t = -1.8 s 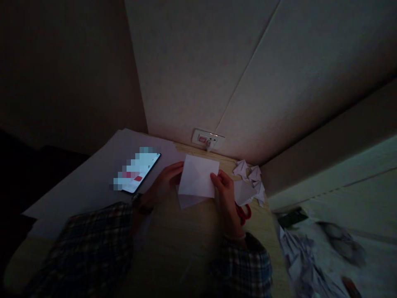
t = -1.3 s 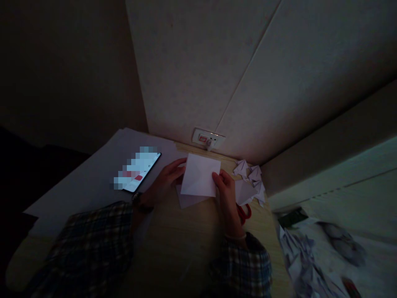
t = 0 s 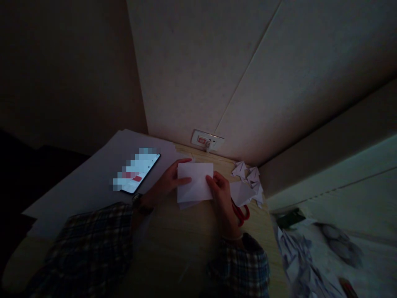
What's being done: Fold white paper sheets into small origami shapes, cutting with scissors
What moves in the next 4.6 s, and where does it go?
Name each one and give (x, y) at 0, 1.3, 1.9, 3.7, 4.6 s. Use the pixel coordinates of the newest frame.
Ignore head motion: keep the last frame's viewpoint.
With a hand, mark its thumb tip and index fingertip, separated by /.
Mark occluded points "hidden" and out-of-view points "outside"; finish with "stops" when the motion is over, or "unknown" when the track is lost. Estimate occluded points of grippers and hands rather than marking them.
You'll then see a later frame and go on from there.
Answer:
left hand: (193, 178)/(191, 160) (191, 179)/(192, 171) (192, 175)/(189, 166) (194, 179)/(190, 173) (186, 165)/(182, 175)
right hand: (207, 177)/(206, 179) (208, 177)/(209, 185) (213, 176)/(213, 183) (207, 176)/(208, 188) unknown

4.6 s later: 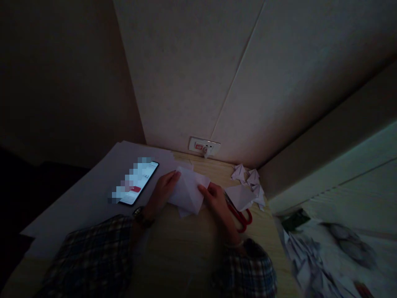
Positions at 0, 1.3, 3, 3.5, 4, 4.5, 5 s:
creased white paper square: (189, 190) (197, 191) (197, 173) (193, 181) (191, 181) stops
left hand: (184, 172)/(180, 183) (190, 182)/(186, 181) (185, 174)/(178, 186) (190, 181)/(188, 182) (189, 179)/(186, 182) (188, 178)/(186, 182) (186, 174)/(183, 179)

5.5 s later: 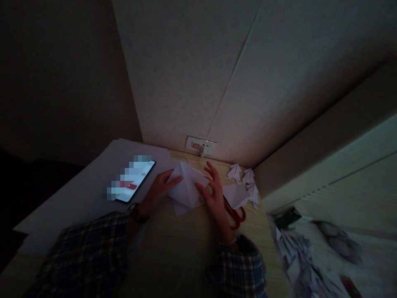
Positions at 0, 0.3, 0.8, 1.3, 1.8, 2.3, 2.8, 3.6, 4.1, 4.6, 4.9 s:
creased white paper square: (187, 184) (186, 188) (187, 187) (188, 185) (190, 188) (190, 192) (190, 192) (189, 191) (189, 193) (188, 198) (186, 187)
left hand: (186, 176)/(184, 177) (186, 178)/(187, 178) (184, 176)/(185, 178) (177, 171)/(180, 172) (184, 175)/(186, 179) (186, 178)/(188, 178) (186, 178)/(187, 178) (184, 176)/(183, 183) (183, 177)/(185, 182) (186, 182)/(183, 187) (180, 175)/(177, 179)
right hand: (199, 184)/(197, 177) (200, 183)/(199, 173) (198, 185)/(196, 177) (199, 181)/(195, 184) (198, 180)/(196, 179) (200, 181)/(197, 182) (200, 182)/(197, 181) (199, 180)/(202, 183) (202, 180)/(206, 174) (198, 181)/(200, 175) (201, 180)/(201, 181)

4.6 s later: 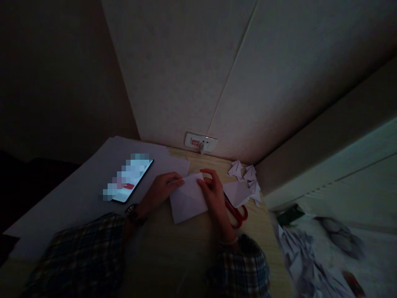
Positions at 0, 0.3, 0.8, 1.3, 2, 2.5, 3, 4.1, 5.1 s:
creased white paper square: (188, 198) (185, 186) (188, 183) (189, 185) (191, 187) (191, 187) (189, 188) stops
left hand: (185, 181)/(182, 186) (179, 174)/(175, 179) (185, 181)/(184, 177) (184, 180)/(184, 181) (185, 182)/(185, 183) (185, 182)/(185, 183) (187, 183)/(184, 187) (187, 184)/(184, 185) (185, 181)/(182, 183)

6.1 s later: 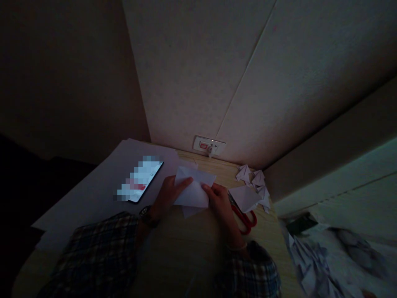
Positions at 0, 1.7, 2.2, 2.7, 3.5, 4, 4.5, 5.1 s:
creased white paper square: (194, 187) (189, 188) (189, 186) (186, 182) stops
left hand: (192, 180)/(189, 186) (187, 173)/(185, 175) (184, 173)/(182, 172) (181, 170)/(179, 169) stops
right hand: (203, 186)/(200, 194) (201, 189)/(206, 169) (205, 199)/(203, 172) (205, 201)/(200, 174) (204, 196)/(199, 181) (199, 209)/(196, 181) (197, 206)/(195, 180) (199, 204)/(195, 181)

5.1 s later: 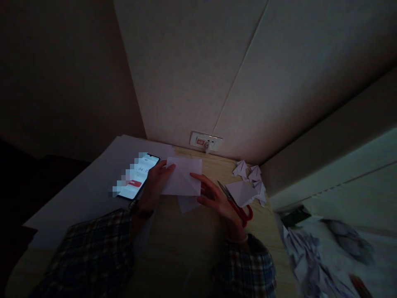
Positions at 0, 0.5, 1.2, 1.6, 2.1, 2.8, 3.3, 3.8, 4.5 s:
creased white paper square: (182, 176) (184, 177) (190, 183) (194, 186) (194, 193) (196, 195) (193, 186) (191, 176) (193, 175)
left hand: (177, 165)/(176, 164) (179, 166)/(177, 165) (190, 179)/(188, 169) (191, 184)/(193, 175) (194, 178)/(201, 180) (195, 194)/(197, 178) (190, 177)/(187, 172) (184, 168)/(183, 168) (179, 167)/(175, 169)
right hand: (197, 198)/(193, 175) (198, 193)/(193, 178) (201, 188)/(195, 184) (202, 185)/(200, 185) (198, 185)/(200, 183) (205, 180)/(205, 183) (207, 179)/(207, 183) (208, 178)/(208, 180) (212, 176)/(213, 179)

